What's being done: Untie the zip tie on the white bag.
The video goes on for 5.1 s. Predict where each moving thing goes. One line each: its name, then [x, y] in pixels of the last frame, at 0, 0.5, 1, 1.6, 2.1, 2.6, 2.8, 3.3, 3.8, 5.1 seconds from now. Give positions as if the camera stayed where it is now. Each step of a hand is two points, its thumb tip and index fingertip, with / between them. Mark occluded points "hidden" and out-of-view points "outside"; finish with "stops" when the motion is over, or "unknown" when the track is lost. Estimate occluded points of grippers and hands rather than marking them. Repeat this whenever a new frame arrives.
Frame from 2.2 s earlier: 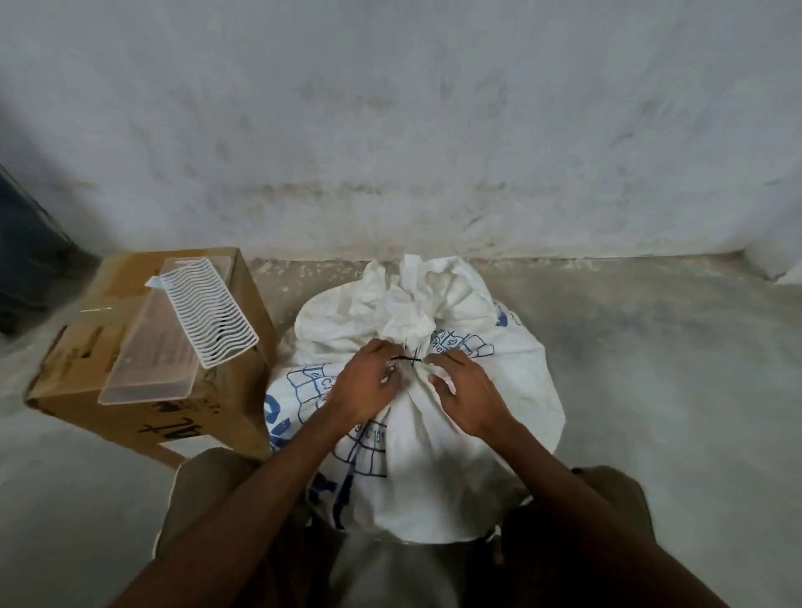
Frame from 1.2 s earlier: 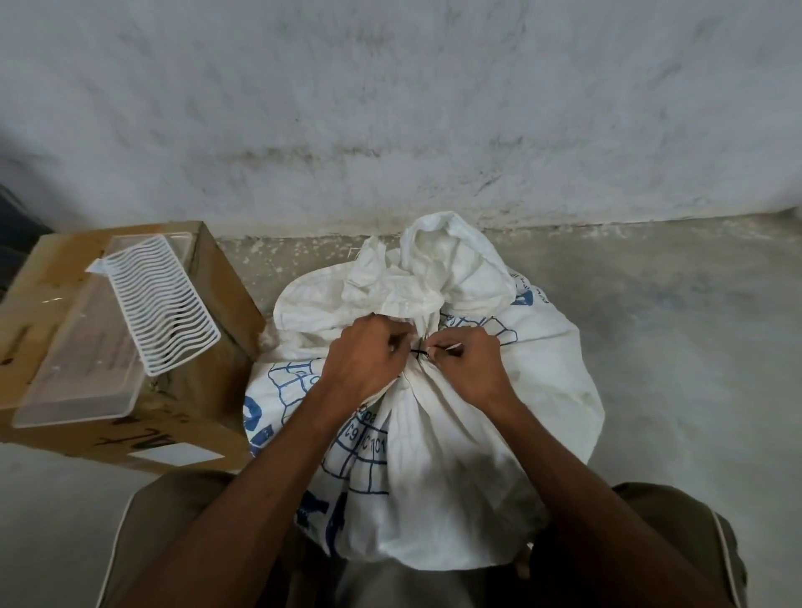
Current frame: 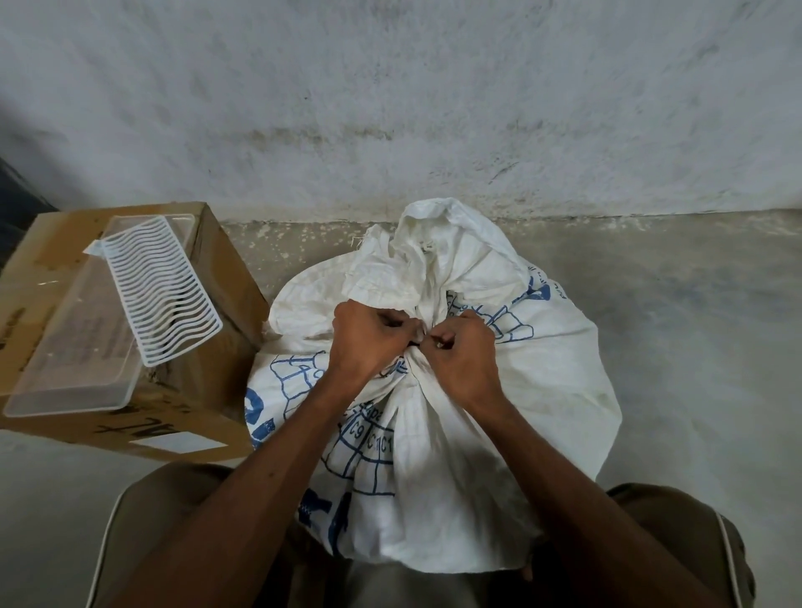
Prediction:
black zip tie: [420, 342] [418, 346] [417, 346] [423, 349] [422, 344] [427, 346] [415, 345] [404, 344] stops
left hand: [416, 324]/[417, 332] [416, 324]/[412, 334] [417, 321]/[409, 336] [382, 352]/[403, 349] [393, 348]/[406, 341] [425, 334]/[423, 349] [403, 329]/[397, 345] [383, 342]/[387, 351] [385, 335]/[384, 344] [388, 335]/[387, 345]
right hand: [427, 339]/[432, 353] [424, 337]/[435, 346] [434, 341]/[434, 346] [439, 341]/[438, 344] [464, 323]/[453, 333] [440, 327]/[431, 328] [431, 347]/[428, 342] [426, 344]/[421, 346] [428, 344]/[422, 347] [419, 345]/[422, 348]

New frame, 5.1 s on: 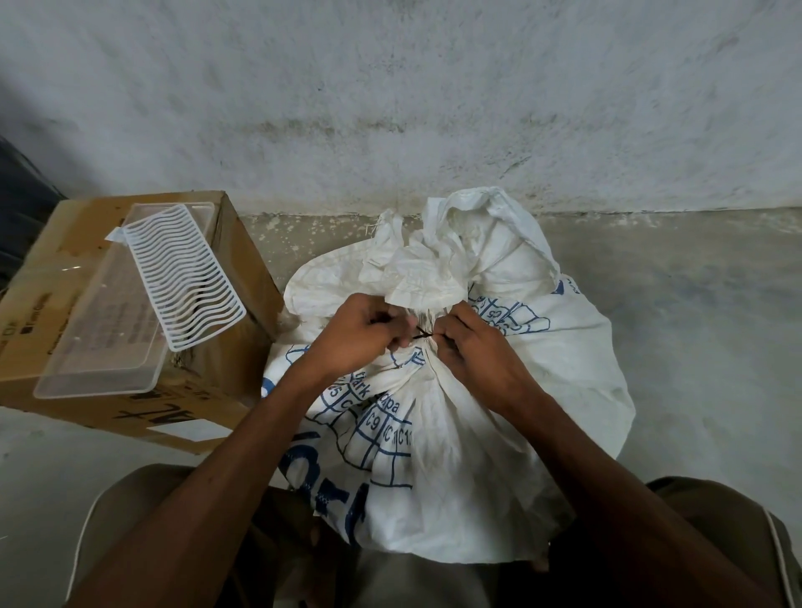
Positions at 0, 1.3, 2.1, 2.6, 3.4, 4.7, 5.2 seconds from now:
black zip tie: [424, 335] [431, 338] [438, 329] [439, 326] [440, 324] [442, 319] [441, 315]
left hand: [409, 325]/[408, 334] [413, 349]/[422, 346] [427, 334]/[427, 325] [426, 329]/[429, 326] [423, 329]/[429, 333] [419, 322]/[429, 309] [420, 314]/[426, 313]

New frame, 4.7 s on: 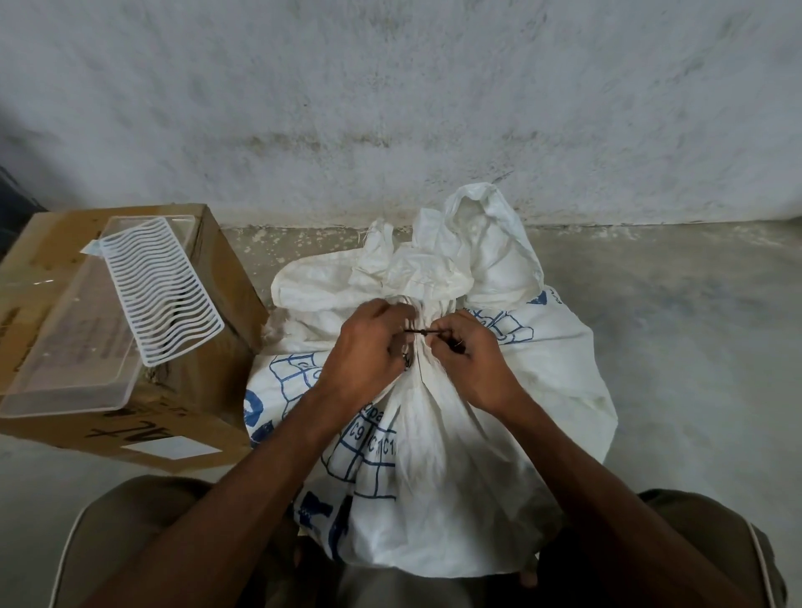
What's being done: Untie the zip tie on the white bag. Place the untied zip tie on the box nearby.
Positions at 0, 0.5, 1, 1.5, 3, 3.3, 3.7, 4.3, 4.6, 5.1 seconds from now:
white woven sack with blue print: [430, 391] [430, 389] [430, 388] [432, 385] [444, 378] stops
black zip tie: [424, 331] [422, 327] [428, 325] [456, 341] [208, 303] [136, 274] [114, 257] [98, 263] [113, 274] [118, 308]
white wavy slotted plastic rack: [159, 291] [159, 291] [159, 291] [159, 291] [159, 291] [159, 291] [159, 291] [152, 293] [143, 294] [131, 294]
left hand: [401, 334]/[410, 321] [401, 326]/[407, 325] [386, 323]/[396, 327] [397, 368]/[406, 336] [178, 409]/[182, 371] [99, 365]/[59, 309] [91, 323]/[98, 299] [124, 293]/[123, 297] [98, 308]/[103, 298] [240, 378]/[245, 366]
right hand: [430, 340]/[430, 341] [432, 339]/[436, 345] [435, 335]/[434, 340] [460, 350]/[462, 353] [230, 243]/[218, 267] [162, 219]/[140, 223] [127, 212]/[112, 217] [176, 297]/[172, 298] [163, 302]/[149, 303] [285, 356]/[293, 348]

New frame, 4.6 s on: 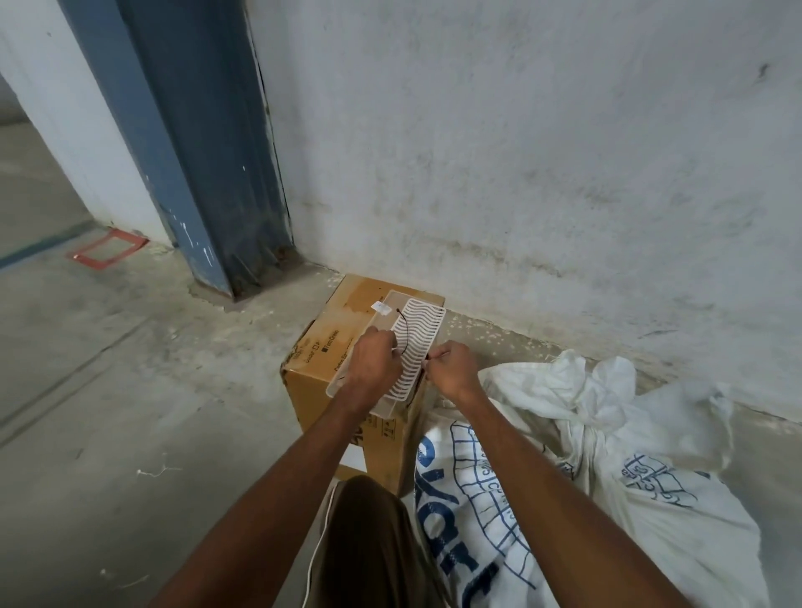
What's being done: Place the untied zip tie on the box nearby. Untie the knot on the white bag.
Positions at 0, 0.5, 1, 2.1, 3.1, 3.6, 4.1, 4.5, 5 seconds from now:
white woven sack with blue print: [583, 495] [583, 495] [561, 506] [559, 510] [575, 544] [574, 548] [578, 556] [581, 572] [573, 556]
black zip tie: [406, 335] [400, 354] stops
left hand: [394, 352]/[394, 346] [486, 436]/[485, 429] [570, 485]/[570, 469] [579, 467]/[569, 450] outside outside [659, 592]/outside outside/[697, 554] outside
right hand: [429, 362]/[428, 362] [508, 432]/[515, 429] [623, 502]/[629, 496] [609, 485]/[617, 495] outside outside outside outside outside

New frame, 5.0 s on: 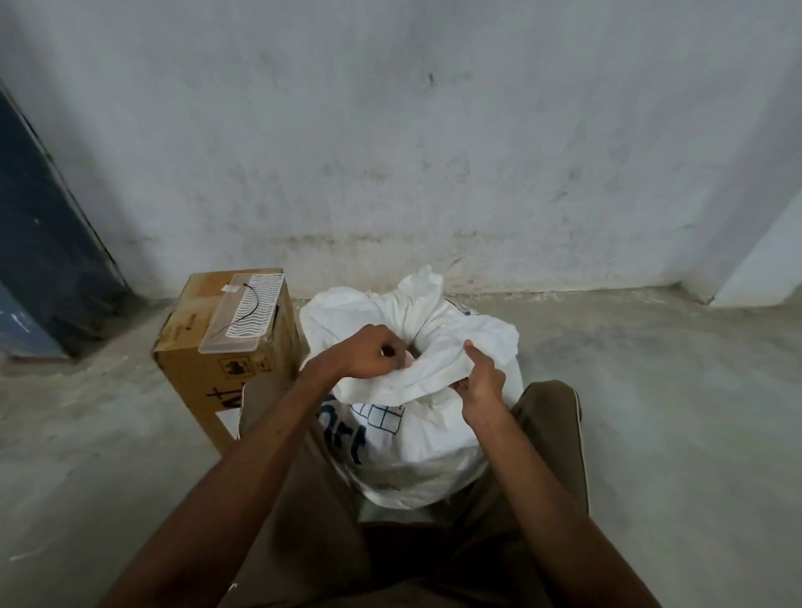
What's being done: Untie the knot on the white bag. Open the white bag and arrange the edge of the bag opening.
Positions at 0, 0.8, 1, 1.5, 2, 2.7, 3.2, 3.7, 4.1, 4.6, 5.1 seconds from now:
white woven sack with blue print: [410, 389] [410, 374] [411, 369] [413, 370] [413, 363] [406, 378] [413, 357] [410, 339] [406, 340] [405, 330] [407, 330]
left hand: [403, 364]/[401, 371] [407, 348]/[405, 336] [399, 334]/[391, 320] [395, 338]/[391, 293] [360, 274]/[354, 272] [346, 301]/[358, 277] [382, 263]/[363, 265] [361, 235]/[354, 228] [348, 216]/[345, 228] [342, 211]/[352, 214] [377, 222]/[373, 234]
right hand: [461, 344]/[465, 355] [438, 343]/[444, 338] [429, 330]/[443, 325] [432, 329]/[444, 298] [464, 278]/[461, 260] [446, 305]/[435, 298] [454, 241]/[443, 235] [439, 237]/[444, 227] [445, 219]/[445, 224] [425, 219]/[420, 227] [398, 221]/[406, 221]

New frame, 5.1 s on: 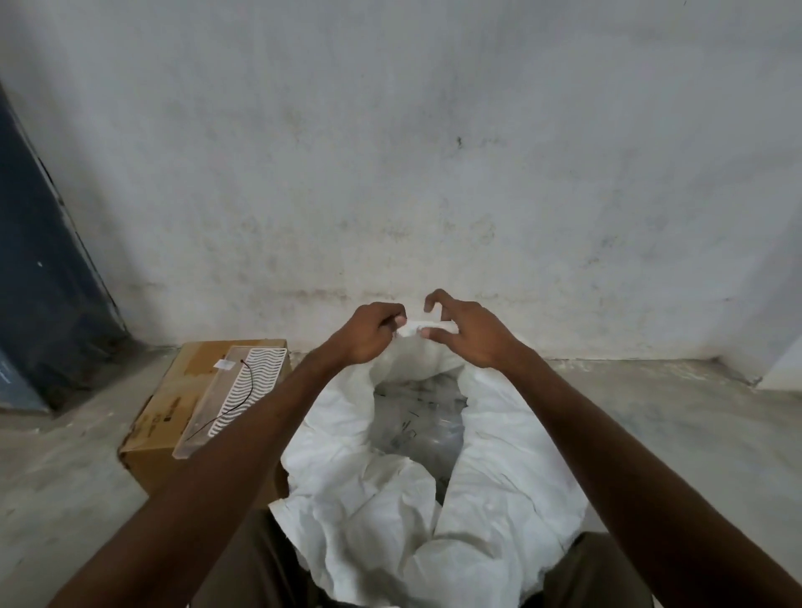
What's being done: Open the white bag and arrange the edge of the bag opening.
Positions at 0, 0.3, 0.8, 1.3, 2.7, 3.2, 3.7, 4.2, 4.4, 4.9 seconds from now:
white woven sack with blue print: [429, 466] [434, 465] [436, 471] [435, 476] [439, 483] [441, 485] [442, 487] [443, 487] [441, 481] [438, 487]
left hand: [397, 319]/[392, 336] [408, 324]/[400, 331] [431, 331]/[432, 329] [429, 325]/[422, 346] [442, 341]/[440, 353] [461, 344]/[455, 353] [473, 349]/[466, 362] [488, 357]/[484, 374] [487, 352]/[480, 365] [513, 349]/[494, 363]
right hand: [423, 324]/[433, 322] [465, 322]/[466, 328] [461, 321]/[479, 337] [484, 356]/[480, 364] [493, 358]/[502, 369] [499, 353]/[509, 374] [506, 348]/[520, 375] [513, 364]/[536, 390] [524, 371]/[535, 391] [535, 371]/[539, 396]

